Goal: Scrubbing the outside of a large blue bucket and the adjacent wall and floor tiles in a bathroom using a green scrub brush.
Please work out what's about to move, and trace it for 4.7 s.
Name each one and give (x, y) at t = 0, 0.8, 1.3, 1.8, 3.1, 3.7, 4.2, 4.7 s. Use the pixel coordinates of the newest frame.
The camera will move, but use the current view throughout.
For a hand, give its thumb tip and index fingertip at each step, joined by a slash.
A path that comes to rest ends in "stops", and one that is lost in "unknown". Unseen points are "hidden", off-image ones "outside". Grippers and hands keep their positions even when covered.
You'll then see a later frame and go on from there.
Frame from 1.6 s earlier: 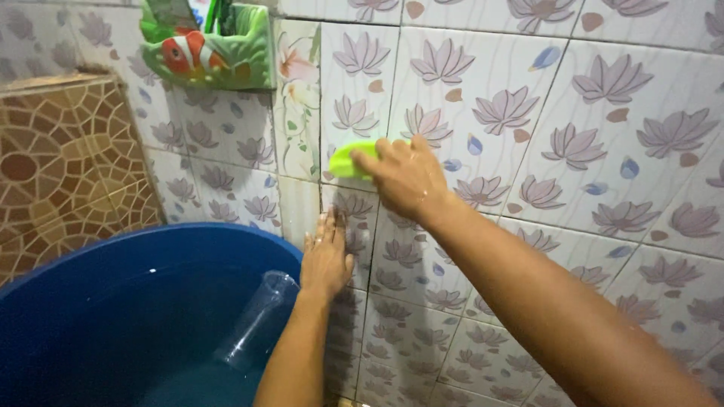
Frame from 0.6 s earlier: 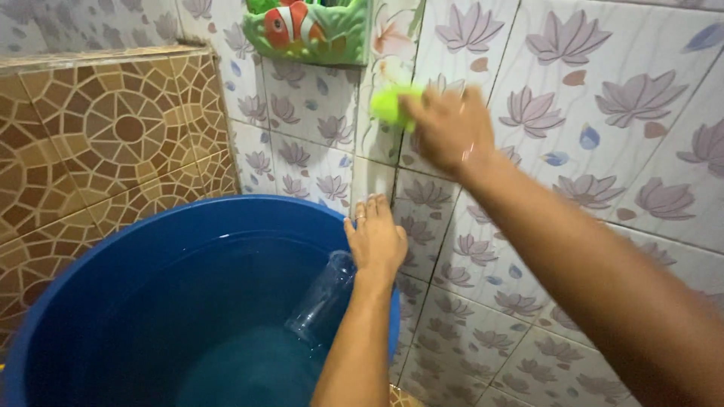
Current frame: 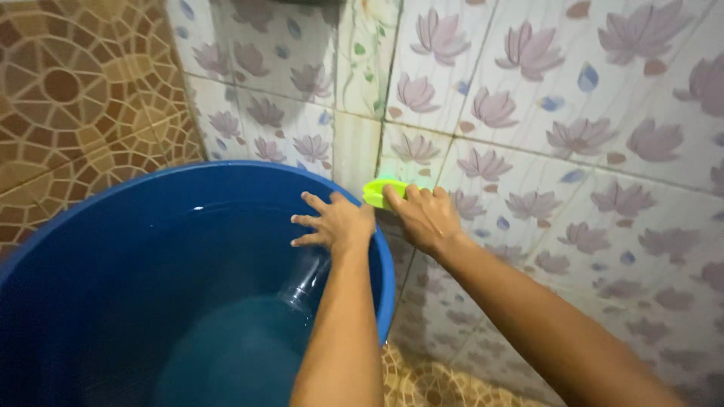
green scrub brush: (387, 194) (387, 207) (428, 218) (402, 290) (394, 361) (424, 360) outside (400, 363)
clear plastic cup: (305, 280) (296, 289) (410, 137) (477, 337) outside (410, 403) (227, 303) (181, 329)
left hand: (362, 208)/(333, 196) (332, 232)/(315, 223) (402, 124)/(386, 124) (469, 337)/(459, 334) outside/(385, 378) outside (286, 313)/(250, 319) outside
right hand: (404, 207)/(387, 187) (397, 229)/(394, 195) (430, 240)/(435, 213) (413, 303)/(411, 288) (404, 381)/(407, 358) (424, 373)/(425, 358) outside (412, 384)/(404, 352)

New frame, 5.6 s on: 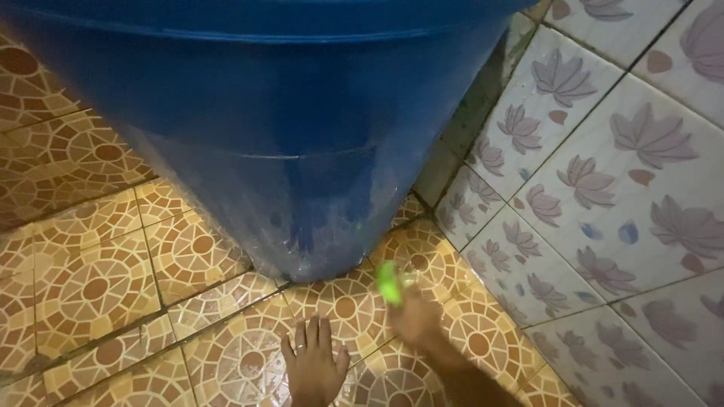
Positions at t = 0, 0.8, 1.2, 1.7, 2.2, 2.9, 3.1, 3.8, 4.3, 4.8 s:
green scrub brush: (390, 284) (404, 248) (425, 234) (366, 311) (463, 266) (399, 273) (445, 257) (426, 284) (394, 288) (448, 269)
left hand: (344, 345)/(322, 314) (332, 337)/(323, 303) (339, 335)/(330, 303) (343, 333)/(332, 309) (357, 338)/(337, 308) (359, 341)/(346, 313) (361, 341)/(347, 313) (364, 345)/(352, 316) (360, 343)/(347, 311) (360, 343)/(347, 312)
right hand: (388, 306)/(398, 275) (415, 282)/(425, 284) (418, 257)/(433, 259) (365, 327)/(373, 291) (455, 281)/(470, 250) (401, 298)/(410, 267) (440, 280)/(455, 246) (424, 298)/(431, 282) (397, 309)/(404, 284) (447, 286)/(461, 266)

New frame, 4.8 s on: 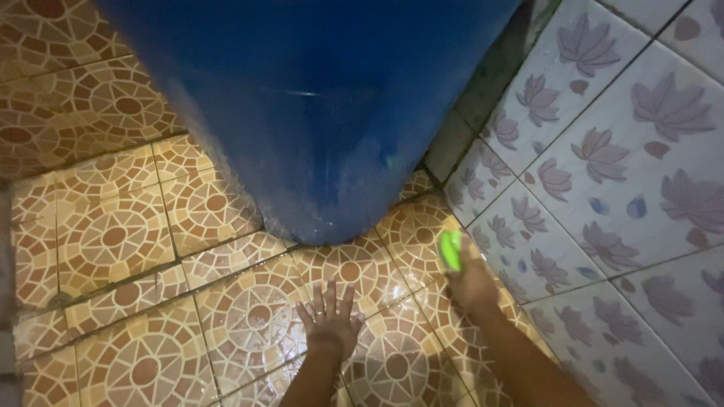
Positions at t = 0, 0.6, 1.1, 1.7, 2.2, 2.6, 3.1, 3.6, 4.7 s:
green scrub brush: (451, 251) (385, 275) (469, 247) (419, 264) (458, 271) (378, 313) (479, 301) (349, 343) (366, 321)
left hand: (360, 316)/(350, 286) (363, 307)/(356, 277) (367, 312)/(360, 280) (373, 321)/(361, 290) (369, 346)/(357, 298) (359, 354)/(348, 308) (341, 390)/(316, 334) (339, 398)/(315, 330) (319, 392)/(330, 327)
right hand: (449, 268)/(464, 249) (392, 299)/(396, 260) (459, 266)/(477, 231) (421, 286)/(428, 248) (452, 294)/(471, 256) (388, 342)/(390, 293) (484, 310)/(483, 292) (358, 373)/(357, 319) (376, 354)/(376, 312)

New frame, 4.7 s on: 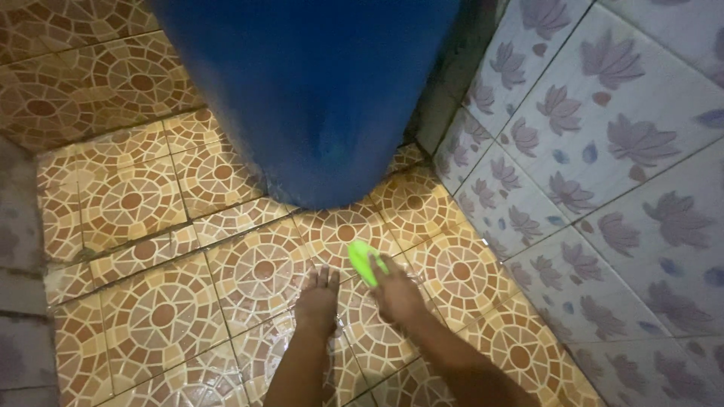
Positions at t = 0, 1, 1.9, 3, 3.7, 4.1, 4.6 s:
green scrub brush: (365, 263) (341, 251) (422, 210) (410, 192) (396, 213) (447, 192) (326, 253)
left hand: (325, 326)/(335, 273) (325, 315)/(337, 266) (329, 318)/(333, 264) (332, 325)/(307, 252) (337, 325)/(307, 255) (334, 325)/(306, 255) (336, 331)/(309, 261)
right hand: (375, 291)/(375, 256) (356, 276)/(351, 239) (422, 235)/(428, 208) (413, 222)/(421, 199) (405, 242)/(406, 207) (443, 220)/(456, 188) (340, 278)/(332, 240)

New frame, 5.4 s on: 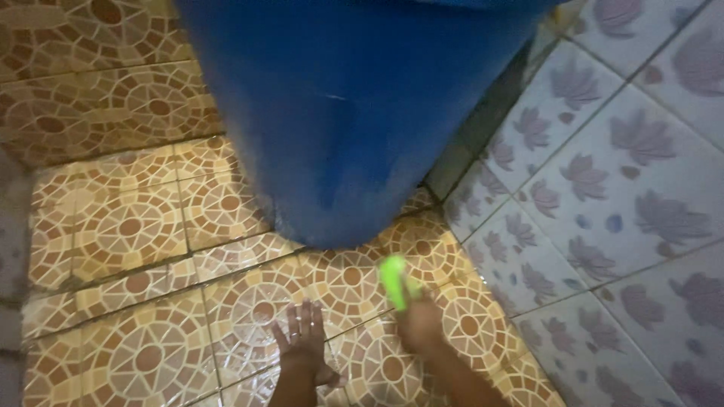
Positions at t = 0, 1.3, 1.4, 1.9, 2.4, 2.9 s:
green scrub brush: (395, 283) (358, 324) (371, 317) (486, 287) (358, 324) (474, 296)
left hand: (338, 384)/(315, 304) (339, 383)/(328, 308) (340, 381)/(330, 310) (335, 369)/(334, 303) (319, 360)/(326, 307) (333, 380)/(329, 309)
right hand: (401, 315)/(406, 276) (369, 354)/(366, 309) (381, 349)/(380, 305) (476, 312)/(494, 282) (363, 361)/(365, 310) (466, 331)/(490, 287)

